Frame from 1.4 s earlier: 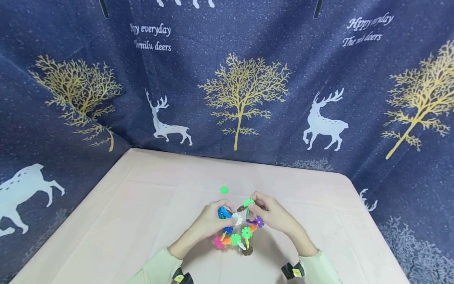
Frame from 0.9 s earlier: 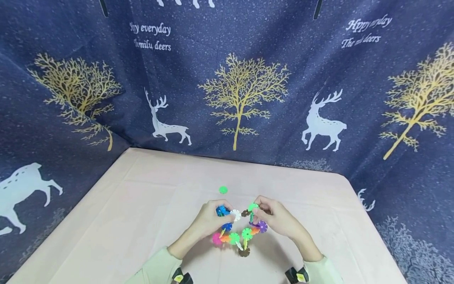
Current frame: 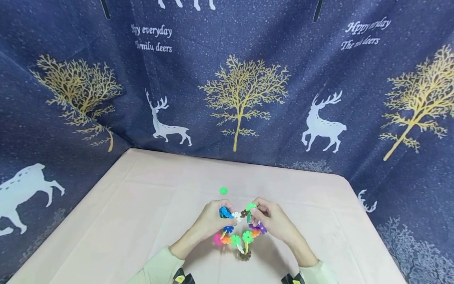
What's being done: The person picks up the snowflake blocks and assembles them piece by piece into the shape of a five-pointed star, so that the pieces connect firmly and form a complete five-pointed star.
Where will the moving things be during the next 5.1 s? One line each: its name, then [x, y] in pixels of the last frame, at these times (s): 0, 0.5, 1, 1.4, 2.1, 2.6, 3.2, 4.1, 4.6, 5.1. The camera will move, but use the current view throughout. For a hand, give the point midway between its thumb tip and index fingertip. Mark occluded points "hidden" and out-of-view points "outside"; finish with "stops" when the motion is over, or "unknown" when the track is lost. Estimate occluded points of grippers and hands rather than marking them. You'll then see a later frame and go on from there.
multicolored snowflake block star: [240, 229] [238, 227] [236, 233] [233, 238] [228, 243] [227, 242] [232, 242] [235, 236] [239, 233] [242, 232]
green snowflake block: [223, 190] [223, 190] [223, 190] [223, 190] [222, 191] [225, 193] [228, 198] [247, 217] [250, 215] [249, 213]
left hand: [235, 220] [235, 217] [236, 219] [235, 223] [228, 229] [228, 227] [235, 226] [237, 216] stops
right hand: [249, 213] [247, 211] [238, 214] [231, 202] [221, 191] [225, 195] [230, 202] [246, 225] stops

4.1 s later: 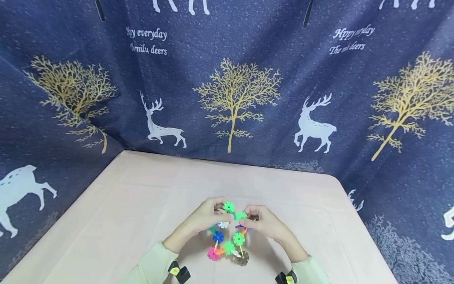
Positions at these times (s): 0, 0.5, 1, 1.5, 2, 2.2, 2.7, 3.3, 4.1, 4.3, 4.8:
multicolored snowflake block star: [229, 234] [233, 231] [236, 231] [234, 231] [233, 230] [233, 231] [236, 232] [238, 229] [235, 221] [236, 219] [240, 207]
green snowflake block: [241, 216] [243, 214] [243, 212] [242, 212] [241, 214] [241, 215] [241, 217] [243, 216] [241, 208] [242, 206] [249, 197]
left hand: [232, 214] [233, 212] [233, 213] [236, 214] [237, 214] [236, 214] [237, 217] [240, 218] [238, 210] [237, 206] [219, 201]
right hand: [240, 224] [242, 223] [241, 221] [238, 221] [243, 224] [247, 224] [254, 220] [255, 216] [252, 209] [254, 207] [261, 200]

